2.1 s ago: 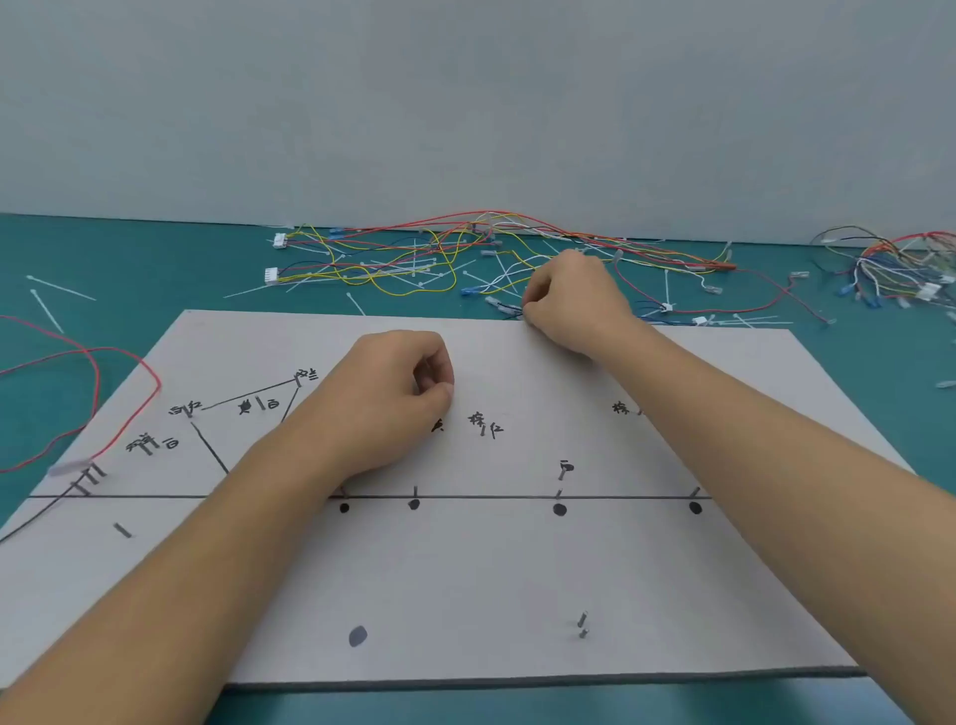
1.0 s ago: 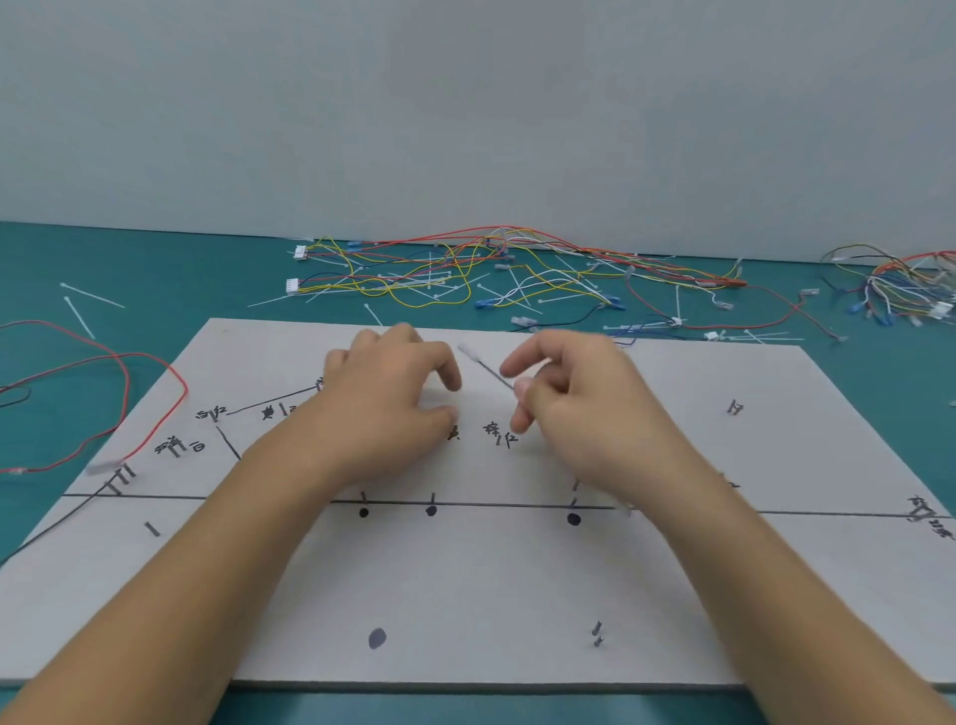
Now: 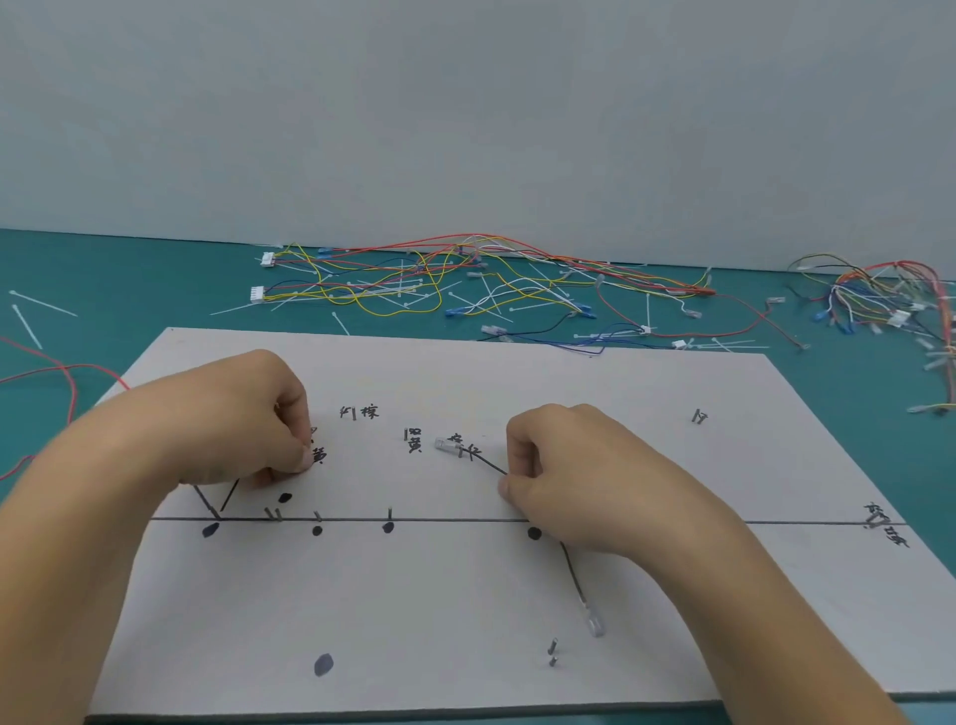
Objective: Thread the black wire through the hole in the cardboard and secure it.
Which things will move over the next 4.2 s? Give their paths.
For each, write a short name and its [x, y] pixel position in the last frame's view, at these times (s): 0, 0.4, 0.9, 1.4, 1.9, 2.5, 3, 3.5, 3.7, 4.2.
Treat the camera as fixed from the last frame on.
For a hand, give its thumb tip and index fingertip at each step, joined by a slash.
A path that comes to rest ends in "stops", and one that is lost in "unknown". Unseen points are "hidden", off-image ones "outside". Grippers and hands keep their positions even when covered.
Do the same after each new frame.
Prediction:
black wire with clear terminals: [535, 505] [539, 509] [587, 502] [622, 490] [500, 494] [448, 526] [395, 524] [382, 543] [388, 536] [366, 560]
white marked cardboard board: [465, 498] [464, 497] [512, 495] [551, 498] stops
left hand: [301, 457]/[290, 456] [296, 451]/[295, 455] [354, 447]/[338, 447] [404, 445]/[388, 453] [435, 369]/[447, 389] [390, 399]/[404, 399] [377, 396]/[406, 399] [389, 424]/[404, 412] [383, 407]/[402, 395] [390, 435]/[401, 413]
right hand: [515, 474]/[525, 483] [538, 482]/[527, 477] [580, 480]/[568, 474] [603, 455]/[599, 462] [477, 462]/[502, 476] [428, 491]/[434, 490] [386, 534]/[378, 466] [389, 583]/[398, 543] [384, 565]/[380, 523] [363, 603]/[366, 573]

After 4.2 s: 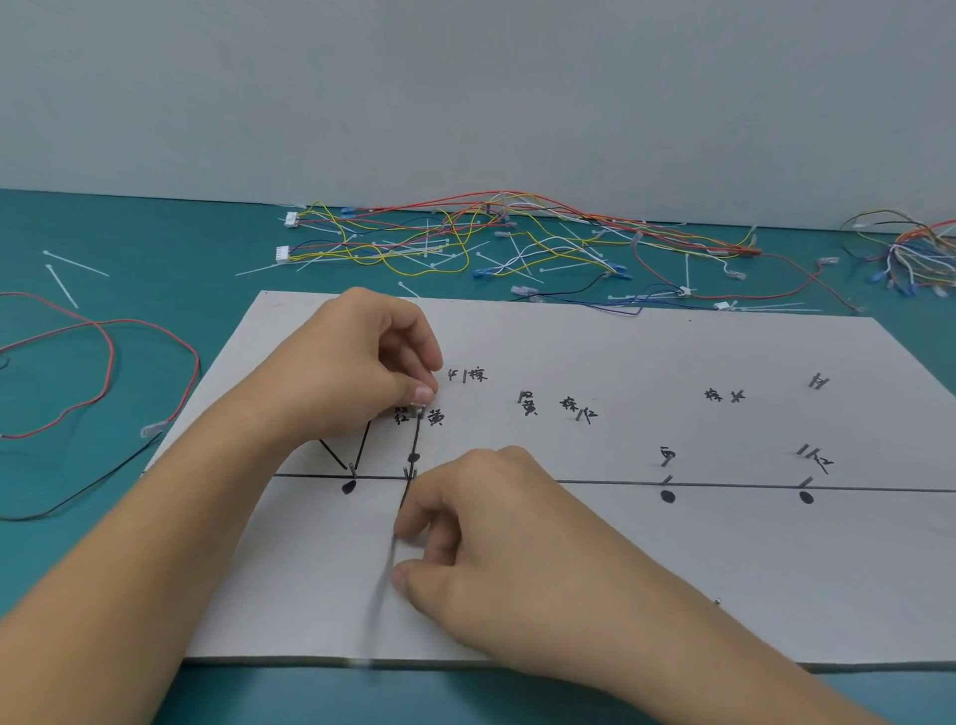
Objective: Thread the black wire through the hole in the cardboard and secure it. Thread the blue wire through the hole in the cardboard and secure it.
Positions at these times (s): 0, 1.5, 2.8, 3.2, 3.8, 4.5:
black wire with clear terminals: [400, 516] [393, 516] [455, 521] [453, 528] [459, 511] [457, 517]
white marked cardboard board: [593, 460] [595, 461] [650, 460] stops
left hand: [421, 394]/[433, 372] [318, 408]/[304, 386] [421, 372]/[448, 362] [465, 412]/[492, 403] [470, 419]/[483, 418] [466, 406]/[485, 415]
right hand: [400, 557]/[402, 528] [519, 454]/[535, 468] [491, 475]/[487, 469] [441, 547]/[431, 553] [469, 458]/[470, 474] [567, 297]/[541, 285]

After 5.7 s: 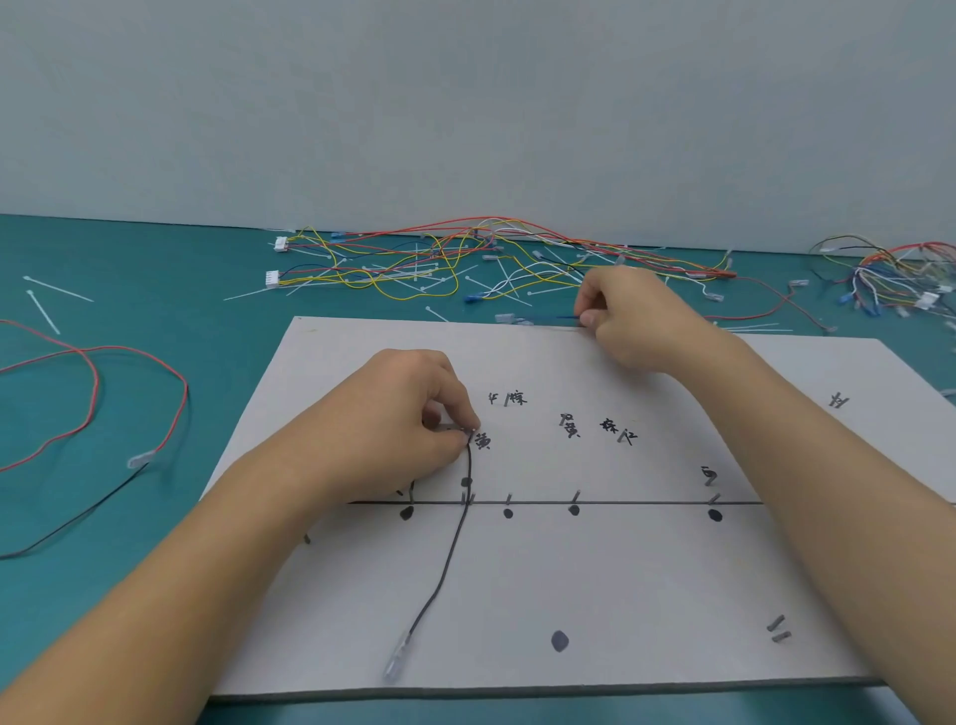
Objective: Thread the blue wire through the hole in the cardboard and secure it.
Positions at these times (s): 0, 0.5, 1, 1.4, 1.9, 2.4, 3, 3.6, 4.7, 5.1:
blue two-strand wire with white connector: [583, 323] [611, 230] [582, 287] [542, 435] [600, 411] [562, 355] [502, 486] [492, 484] [467, 505] [479, 492]
left hand: [466, 427]/[479, 434] [465, 427]/[480, 433] [475, 417]/[482, 403] [452, 330]/[463, 327] [435, 364]/[447, 324] [437, 453]/[456, 444] [446, 368]/[476, 366] [458, 333]/[472, 348] [469, 375]/[483, 386] [459, 399]/[463, 391]
right hand: [593, 315]/[581, 319] [625, 229]/[610, 225] [583, 258]/[565, 257] [509, 393]/[491, 389] [568, 389]/[533, 372] [547, 361]/[520, 388] [478, 475]/[491, 504] [470, 468]/[489, 498] [469, 482]/[476, 567] [489, 451]/[487, 466]

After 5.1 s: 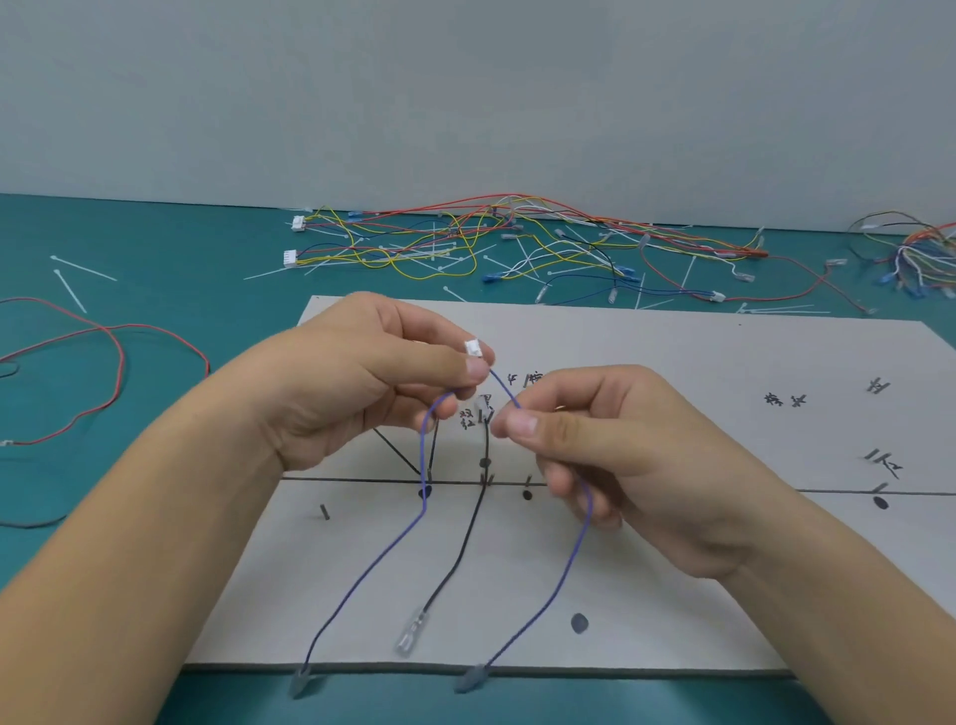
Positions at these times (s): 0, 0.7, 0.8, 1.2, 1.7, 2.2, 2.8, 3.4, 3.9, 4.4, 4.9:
blue two-strand wire with white connector: [500, 471] [510, 415] [509, 415] [510, 414] [511, 416] [496, 430] [488, 447] [472, 467] [449, 482] [441, 506] [432, 502]
left hand: [478, 378]/[483, 370] [443, 359]/[444, 361] [441, 360]/[447, 364] [440, 352]/[450, 353] [436, 357]/[450, 362] [419, 367]/[450, 361] [420, 366]/[450, 374] [409, 398]/[420, 414] [441, 452]/[422, 468] [447, 503]/[437, 494] [460, 568]/[460, 476]
right hand: [510, 431]/[506, 446] [519, 423]/[505, 407] [518, 424]/[503, 405] [517, 423]/[499, 401] [517, 431]/[498, 408] [522, 453]/[491, 428] [512, 459]/[477, 440] [486, 484]/[472, 467] [465, 509]/[456, 494] [460, 538]/[441, 509] [471, 541]/[437, 506]

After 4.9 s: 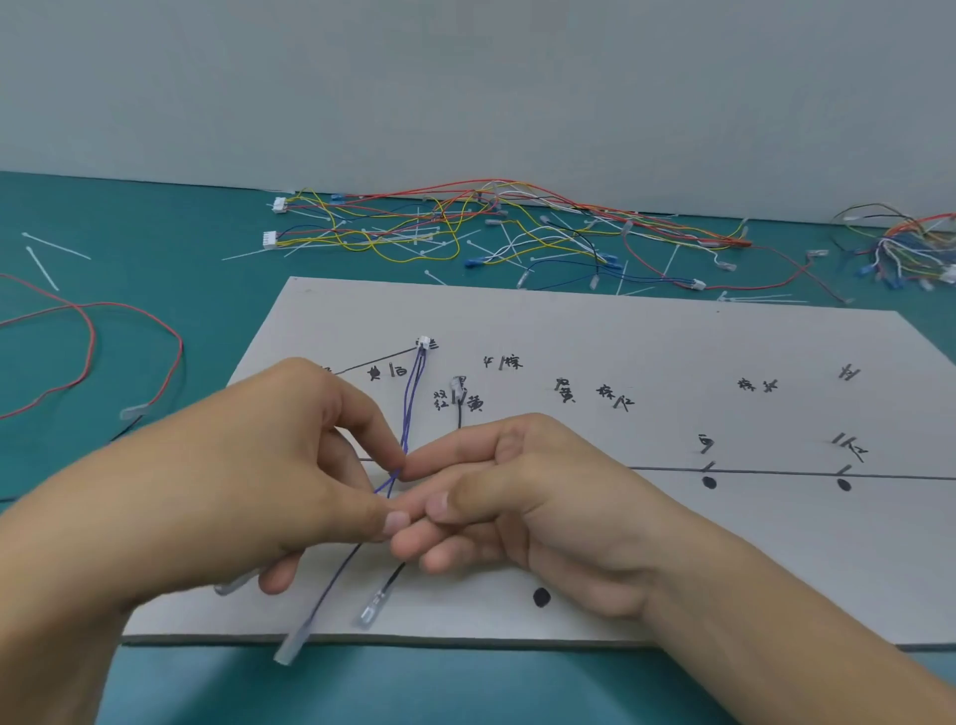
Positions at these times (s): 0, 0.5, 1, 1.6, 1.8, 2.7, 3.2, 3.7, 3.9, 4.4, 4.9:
left hand: [417, 540]/[425, 452] [381, 515]/[396, 515] [330, 490]/[335, 490] [292, 401]/[287, 386] [283, 411]/[286, 388] [274, 401]/[288, 385] [283, 386]/[320, 359] [356, 352]/[382, 343] [393, 370]/[411, 370] [409, 375]/[432, 368] [404, 383]/[430, 375]
right hand: [436, 518]/[404, 483] [446, 457]/[411, 448] [421, 484]/[399, 485] [432, 486]/[412, 490] [429, 489]/[403, 483] [435, 483]/[410, 464] [431, 485]/[412, 476] [449, 460]/[419, 431] [464, 442]/[441, 424] [475, 434]/[459, 443] [459, 447]/[463, 461]

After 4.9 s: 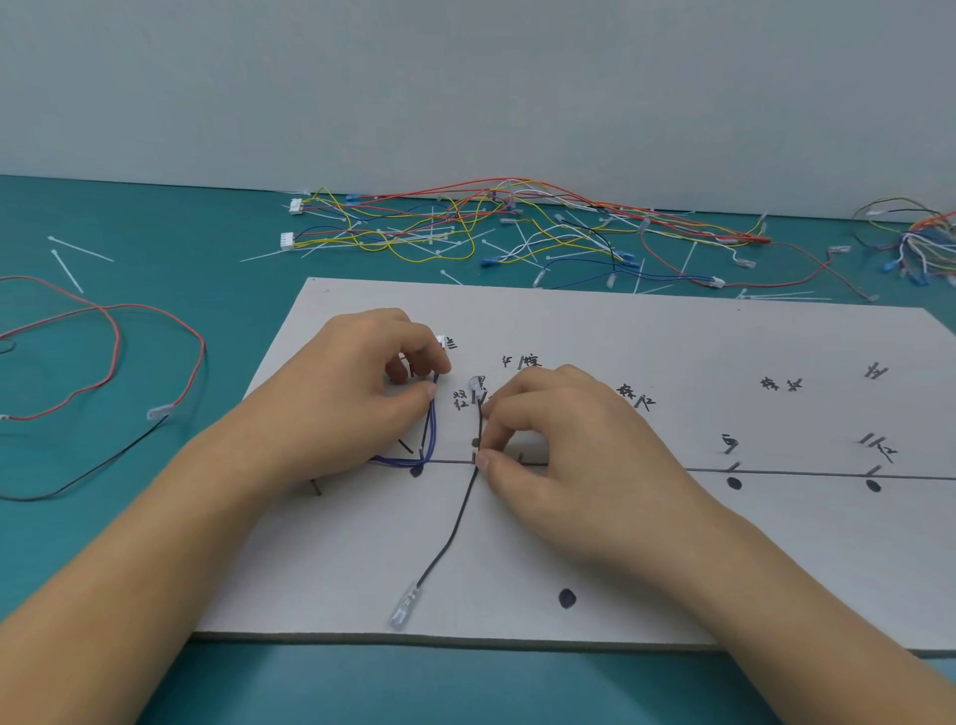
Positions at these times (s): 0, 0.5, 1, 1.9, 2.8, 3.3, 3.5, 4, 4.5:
left hand: [424, 383]/[449, 375] [423, 381]/[448, 374] [423, 380]/[447, 373] [308, 351]/[389, 349] [330, 346]/[397, 356] [345, 352]/[401, 360] [356, 353]/[401, 359] [391, 359]/[432, 357] [400, 352]/[437, 357]
right hand: [481, 446]/[485, 460] [485, 445]/[492, 464] [489, 446]/[493, 466] [493, 446]/[490, 466] [452, 486]/[465, 419] [451, 483]/[468, 426] [458, 475]/[467, 406] [467, 469]/[483, 444] [472, 452]/[480, 432]

